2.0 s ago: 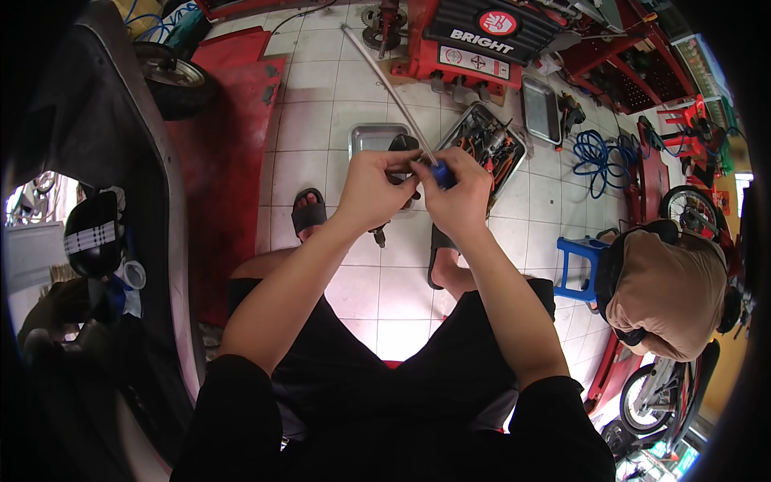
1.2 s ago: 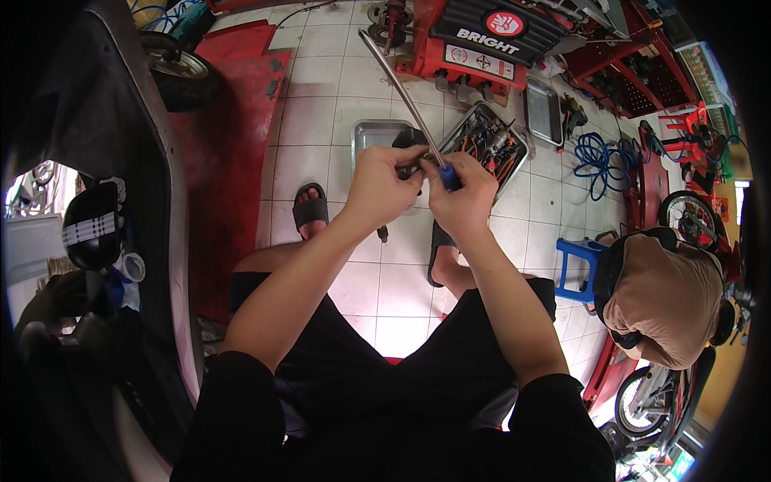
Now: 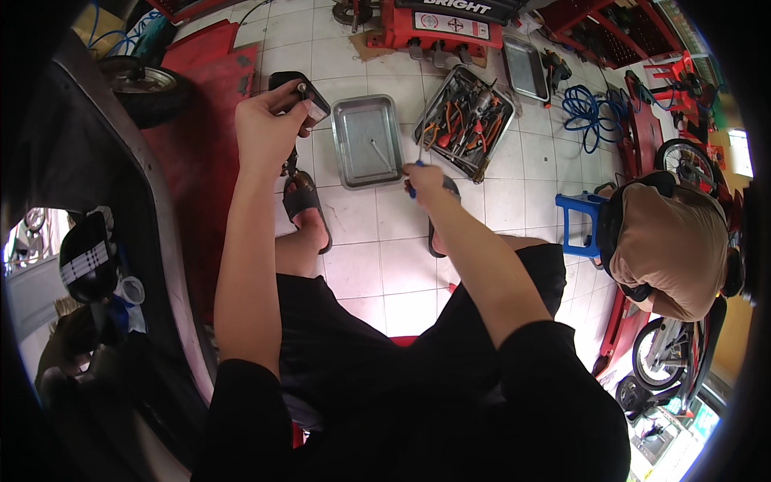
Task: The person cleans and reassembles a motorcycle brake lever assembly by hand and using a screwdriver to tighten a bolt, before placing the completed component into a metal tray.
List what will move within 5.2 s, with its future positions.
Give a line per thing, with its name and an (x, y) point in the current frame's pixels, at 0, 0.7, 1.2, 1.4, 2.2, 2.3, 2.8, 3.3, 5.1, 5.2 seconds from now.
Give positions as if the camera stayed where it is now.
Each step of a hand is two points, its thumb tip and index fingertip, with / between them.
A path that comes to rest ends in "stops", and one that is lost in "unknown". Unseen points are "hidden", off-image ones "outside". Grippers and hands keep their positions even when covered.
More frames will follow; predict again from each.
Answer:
long screwdriver with blue handle: (420, 154) (417, 117) (416, 100) (427, 99) (411, 105) (403, 105) (342, 174) (340, 171) (349, 121) (381, 113)
black side mirror head: (306, 94) (375, 119) (368, 108) (376, 104) (370, 111) (366, 109) (362, 104) (361, 101) (249, 72) (280, 60)
black curved lever-like stem with bolt: (290, 154) (307, 162) (314, 142) (296, 135) (312, 140) (311, 139) (322, 141) (317, 137) (248, 147) (274, 136)
left hand: (309, 103)/(305, 86) (341, 122)/(353, 98) (324, 117)/(337, 83) (294, 110)/(305, 69) (340, 95)/(334, 104) (339, 94)/(336, 105) (326, 96)/(338, 105) (318, 91)/(329, 96) (275, 78)/(293, 79) (265, 82)/(278, 84)
right hand: (401, 164)/(403, 169) (410, 125)/(397, 141) (382, 136)/(393, 136) (389, 129)/(397, 132) (377, 141)/(387, 141) (377, 139)/(389, 136) (399, 159)/(391, 128) (381, 148)/(389, 128) (492, 157)/(490, 120) (465, 162)/(461, 124)

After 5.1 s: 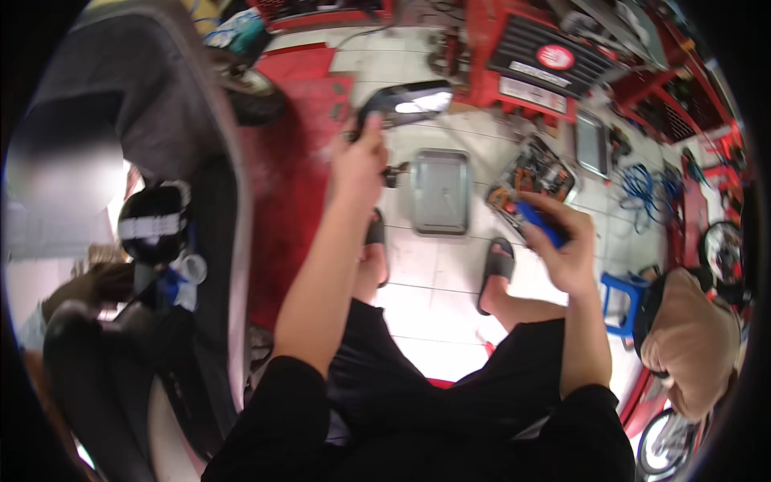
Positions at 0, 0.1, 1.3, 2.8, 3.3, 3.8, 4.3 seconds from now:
long screwdriver with blue handle: (484, 184) (515, 188) (520, 202) (513, 184) (515, 183) (517, 182) (522, 186)
black side mirror head: (404, 104) (437, 106) (436, 102) (426, 96) (421, 98) (426, 101) (428, 101)
black curved lever-like stem with bolt: (382, 170) (412, 171) (411, 148) (402, 142) stops
left hand: (426, 119)/(439, 126) (419, 120)/(429, 126) (428, 124)/(423, 126) (420, 119)/(414, 116) stops
right hand: (585, 250)/(591, 219) (566, 248)/(571, 217) (558, 262)/(556, 249) (584, 222)/(565, 219) (573, 233)/(578, 206) (580, 223)/(575, 208) (570, 232)/(583, 207)

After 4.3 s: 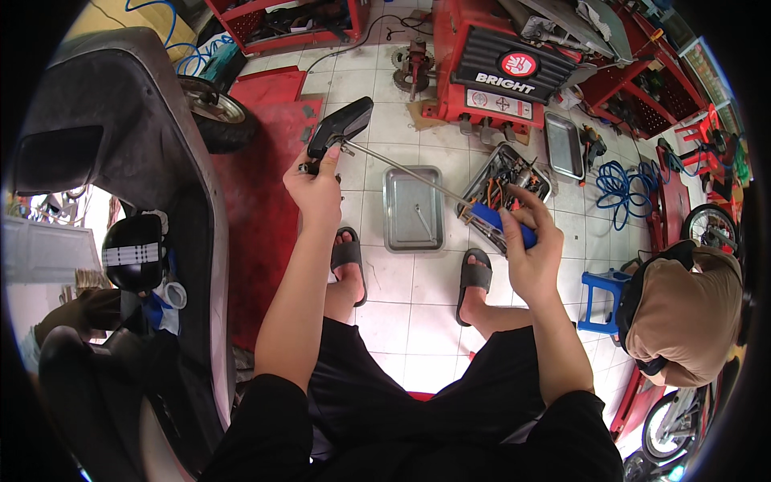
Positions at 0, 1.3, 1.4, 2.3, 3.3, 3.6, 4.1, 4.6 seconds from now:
long screwdriver with blue handle: (441, 192) (435, 190) (442, 191) (433, 192) (423, 195) (406, 215) (427, 195) (451, 205)
black side mirror head: (342, 125) (340, 129) (343, 129) (346, 132) (440, 215) (436, 227) (431, 222) (409, 188)
black curved lever-like stem with bolt: (325, 174) (325, 175) (326, 175) (332, 182) (401, 221) (397, 209) (391, 206) (360, 209)
left hand: (336, 147)/(331, 143) (334, 144)/(332, 148) (333, 143)/(331, 146) (332, 145)/(330, 149) (435, 203)/(425, 207) (444, 209)/(424, 204) (432, 203)/(422, 206) (373, 164)/(379, 167)
right hand: (500, 226)/(509, 199) (498, 225)/(502, 202) (500, 223)/(506, 200) (487, 234)/(489, 215) (459, 228)/(457, 210) (458, 237)/(453, 214) (457, 226)/(461, 205) (440, 215)/(439, 226)

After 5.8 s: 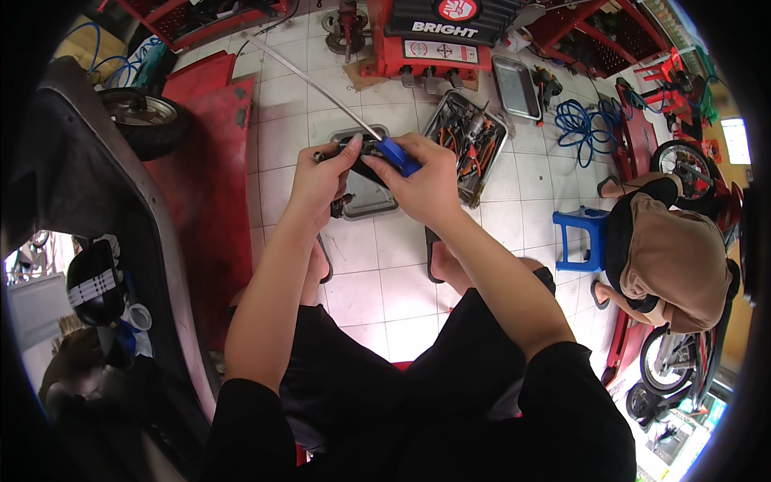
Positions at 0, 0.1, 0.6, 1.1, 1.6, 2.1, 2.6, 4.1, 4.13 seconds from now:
long screwdriver with blue handle: (358, 120) (373, 111) (426, 94) (429, 100) (382, 183) (370, 147) (418, 115) (422, 140) (424, 140)
black side mirror head: (367, 165) (372, 159) (369, 152) (329, 126) (284, 114) (287, 107) (366, 136) (357, 151) (357, 151)
black curved lever-like stem with bolt: (334, 187) (334, 187) (322, 187) (297, 172) (266, 141) (276, 164) (264, 138) (323, 175) (324, 175)
small black mount cap: (372, 149) (377, 141) (402, 131) (400, 142) (371, 203) (362, 194) (351, 183) stops
left hand: (358, 138)/(349, 162) (357, 137)/(350, 162) (338, 131)/(333, 153) (295, 111)/(302, 130) (273, 106)/(289, 116) (265, 100)/(271, 118) (267, 97)/(280, 105) (278, 108)/(331, 103) (278, 110)/(332, 104)
right hand: (371, 166)/(386, 145) (376, 159)/(392, 146) (419, 126)/(410, 133) (412, 136)/(413, 137) (373, 197)/(378, 202) (366, 155)/(366, 161) (392, 143)/(400, 149) (387, 180)/(391, 181) (385, 181)/(392, 182)

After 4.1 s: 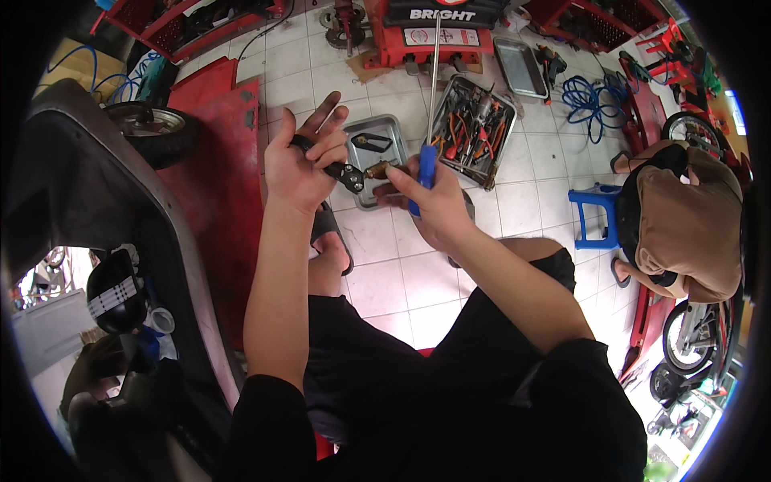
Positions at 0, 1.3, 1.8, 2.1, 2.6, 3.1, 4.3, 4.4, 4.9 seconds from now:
long screwdriver with blue handle: (431, 124) (451, 108) (388, 129) (376, 151) (376, 149) (378, 149) (395, 159) (403, 152) (382, 158)
black curved lever-like stem with bolt: (336, 166) (371, 116) (272, 107) (261, 106) (256, 107) (257, 105) (282, 111) (284, 108) (275, 109)
left hand: (285, 107)/(338, 97) (376, 133)/(371, 123) (266, 114)/(284, 100) (259, 114)/(273, 100) (251, 115)/(268, 103) (260, 112)/(273, 103) (285, 117)/(294, 117) (287, 115)/(297, 114) (279, 116)/(289, 118)
right hand: (397, 167)/(404, 167) (403, 147)/(416, 140) (441, 162)/(431, 138) (432, 179)/(421, 153) (430, 179)/(419, 153) (433, 182)/(422, 153) (447, 189)/(438, 172) (474, 165)/(466, 151) (452, 193)/(435, 182)

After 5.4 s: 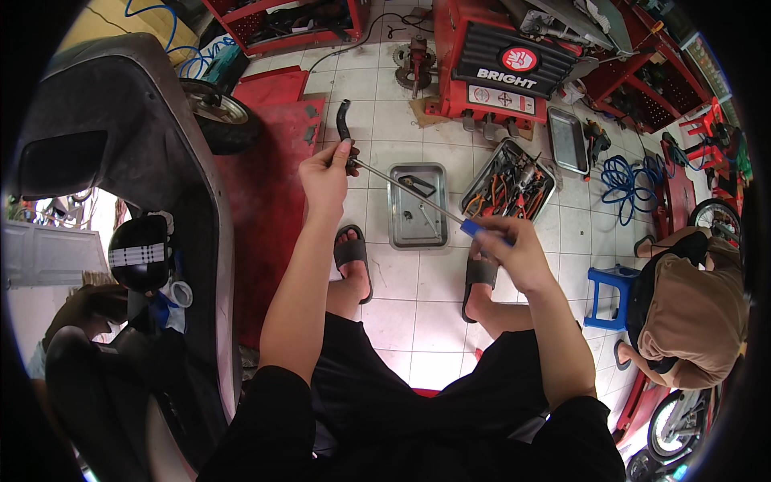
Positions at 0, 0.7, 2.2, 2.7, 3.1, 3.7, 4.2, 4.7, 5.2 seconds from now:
long screwdriver with blue handle: (434, 206) (442, 197) (456, 188) (461, 187) (462, 190) (465, 183) (434, 191) (455, 194) (449, 195)
black curved lever-like stem with bolt: (346, 136) (337, 136) (358, 137) (360, 137) (367, 138) (361, 136) (332, 142) (349, 140) (344, 137)
left hand: (346, 142)/(354, 146) (339, 141)/(348, 147) (357, 141)/(365, 145) (360, 142)/(369, 145) (367, 144)/(377, 150) (363, 143)/(371, 145) (333, 150)/(342, 162) (351, 146)/(359, 150) (345, 139)/(353, 142)
right hand: (482, 237)/(477, 226) (490, 226)/(495, 210) (519, 200)/(508, 192) (530, 193)/(518, 180) (524, 207)/(528, 177) (527, 199)/(525, 178) (515, 192)/(498, 178) (510, 216)/(512, 193) (506, 210)/(504, 192)

